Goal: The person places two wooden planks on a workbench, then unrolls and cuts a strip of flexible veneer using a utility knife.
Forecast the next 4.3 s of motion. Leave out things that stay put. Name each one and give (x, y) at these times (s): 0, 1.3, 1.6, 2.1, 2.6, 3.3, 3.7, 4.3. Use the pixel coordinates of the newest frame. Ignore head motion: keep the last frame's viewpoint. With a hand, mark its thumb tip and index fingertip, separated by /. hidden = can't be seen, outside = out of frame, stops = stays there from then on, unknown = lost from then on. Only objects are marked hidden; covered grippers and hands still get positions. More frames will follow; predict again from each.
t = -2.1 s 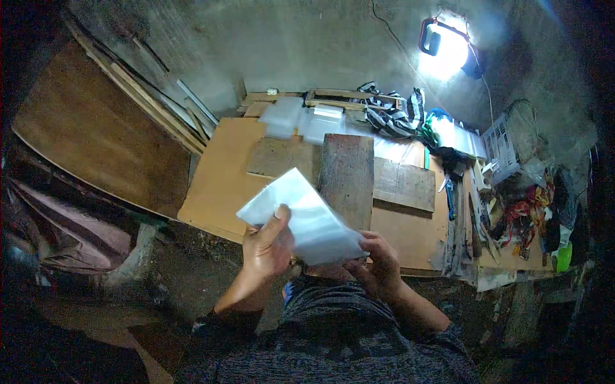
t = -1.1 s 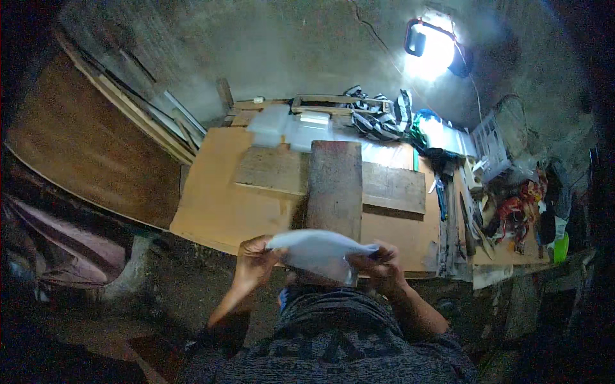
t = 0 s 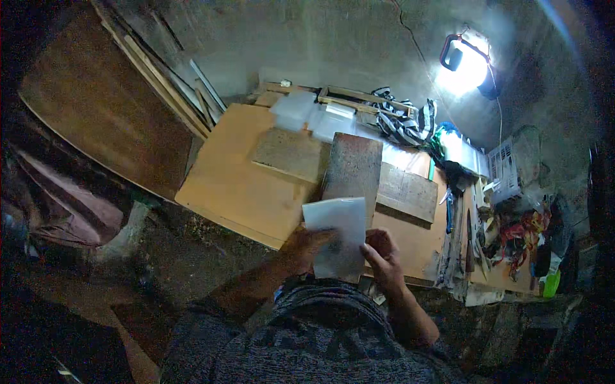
stack of translucent plastic sheets: (337, 238) (338, 252) (338, 244) (340, 227) (339, 220) stops
left hand: (335, 229)/(341, 220) (332, 247)/(336, 245) (339, 242)/(337, 245) (317, 222)/(315, 215) (318, 225)/(316, 211) (343, 231)/(351, 218) (345, 233)/(353, 216) (338, 231)/(352, 215)
right hand: (363, 245)/(365, 235) (364, 233)/(363, 237) (365, 228)/(364, 232) (370, 214)/(370, 218) (368, 210)/(374, 210) (365, 209)/(370, 209) stops

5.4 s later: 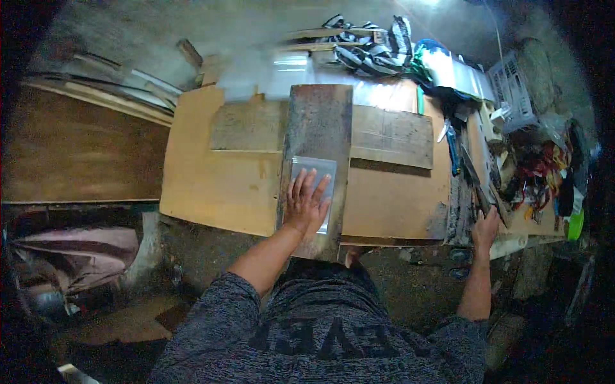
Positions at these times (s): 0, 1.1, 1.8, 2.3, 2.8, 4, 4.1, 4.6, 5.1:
dark knife: (476, 182) (316, 148) (288, 162) (279, 157) (283, 163) (265, 157) (275, 158) (306, 159) (259, 167)
right hand: (481, 210)/(492, 207) (355, 133)/(360, 123) (373, 175)/(334, 142) (344, 165)/(323, 143) (362, 184)/(330, 148) (337, 172)/(313, 148) (348, 169)/(322, 148) (371, 178)/(347, 151) (332, 189)/(308, 161)

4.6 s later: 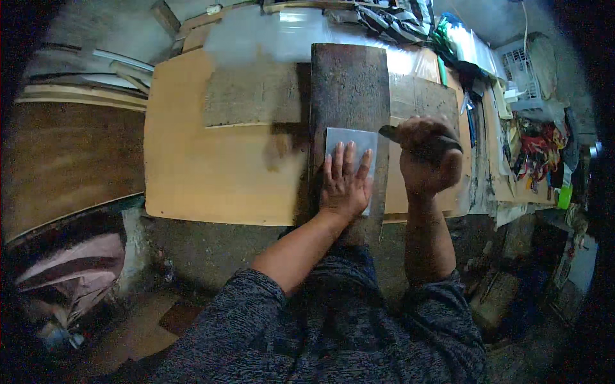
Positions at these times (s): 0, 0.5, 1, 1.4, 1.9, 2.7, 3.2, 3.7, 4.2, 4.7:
dark knife: (413, 139) (375, 153) (374, 146) (399, 147) (405, 152) (367, 166) (376, 156) (398, 161) (383, 172) (372, 176)
left hand: (369, 179)/(368, 151) (369, 178)/(366, 157) (371, 178)/(368, 155) (370, 176)/(370, 153) (370, 179)/(369, 154) (366, 200)/(361, 175) stops
right hand: (461, 161)/(425, 127) (440, 176)/(390, 137) (431, 165)/(388, 132) (449, 162)/(407, 131) (451, 165)/(412, 137) (441, 195)/(384, 147) (434, 175)/(389, 139) (458, 178)/(419, 146) (454, 198)/(409, 156) (436, 206)/(391, 163)

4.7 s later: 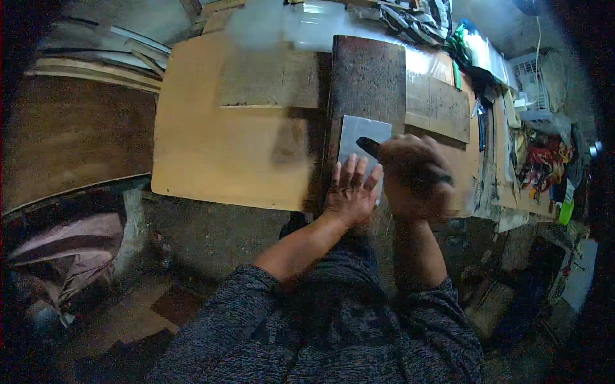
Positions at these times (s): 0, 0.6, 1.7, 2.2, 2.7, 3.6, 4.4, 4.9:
dark knife: (394, 160) (420, 161) (391, 168) (418, 172) (422, 170) (379, 170) (411, 177) (419, 180)
left hand: (375, 189)/(377, 166) (375, 189)/(379, 165) (375, 192)/(376, 173) (374, 191)/(379, 171) (372, 192)/(378, 171) (366, 215)/(369, 190) (365, 215)/(371, 190) (360, 224)/(368, 197)
right hand: (454, 194)/(412, 150) (478, 186)/(440, 154) (441, 184)/(406, 149) (464, 184)/(427, 156) (463, 184)/(433, 151) (425, 208)/(392, 165) (462, 199)/(430, 163) (461, 200)/(432, 164)

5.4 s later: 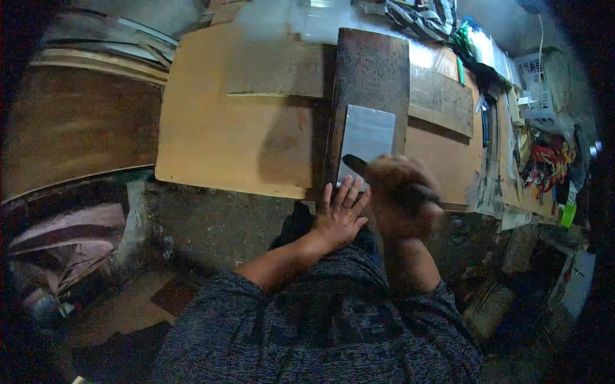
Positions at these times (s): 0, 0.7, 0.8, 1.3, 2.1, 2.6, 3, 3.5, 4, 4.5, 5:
dark knife: (381, 178) (406, 175) (413, 183) (414, 180) (386, 190) (405, 187) (415, 195) (393, 200) (386, 196) (402, 192) (416, 195)
right hand: (441, 210)/(395, 171) (451, 192)/(419, 159) (459, 199)/(427, 165) (446, 202)/(418, 165) (445, 214)/(401, 177) (452, 219)/(423, 184) (459, 223)/(431, 186) (441, 230)/(410, 189) (433, 214)/(394, 181) (446, 215)/(413, 184) (459, 217)/(427, 188)

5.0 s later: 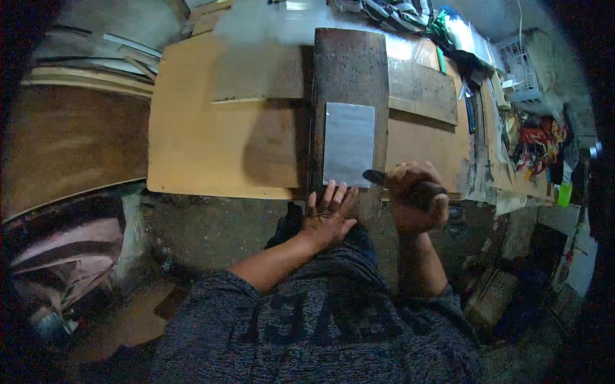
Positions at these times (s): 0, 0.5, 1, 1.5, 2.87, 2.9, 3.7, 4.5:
dark knife: (396, 184) (398, 190) (369, 199) (356, 196) (383, 203) (377, 204) (389, 194) (391, 210)
left hand: (352, 222)/(354, 191) (343, 194)/(349, 168) unknown
right hand: (443, 203)/(408, 176) (436, 210)/(402, 176) (428, 229)/(388, 193) (408, 218)/(365, 188) (459, 244)/(414, 205) (452, 243)/(406, 205) (442, 226)/(411, 187) (434, 256)/(406, 211)

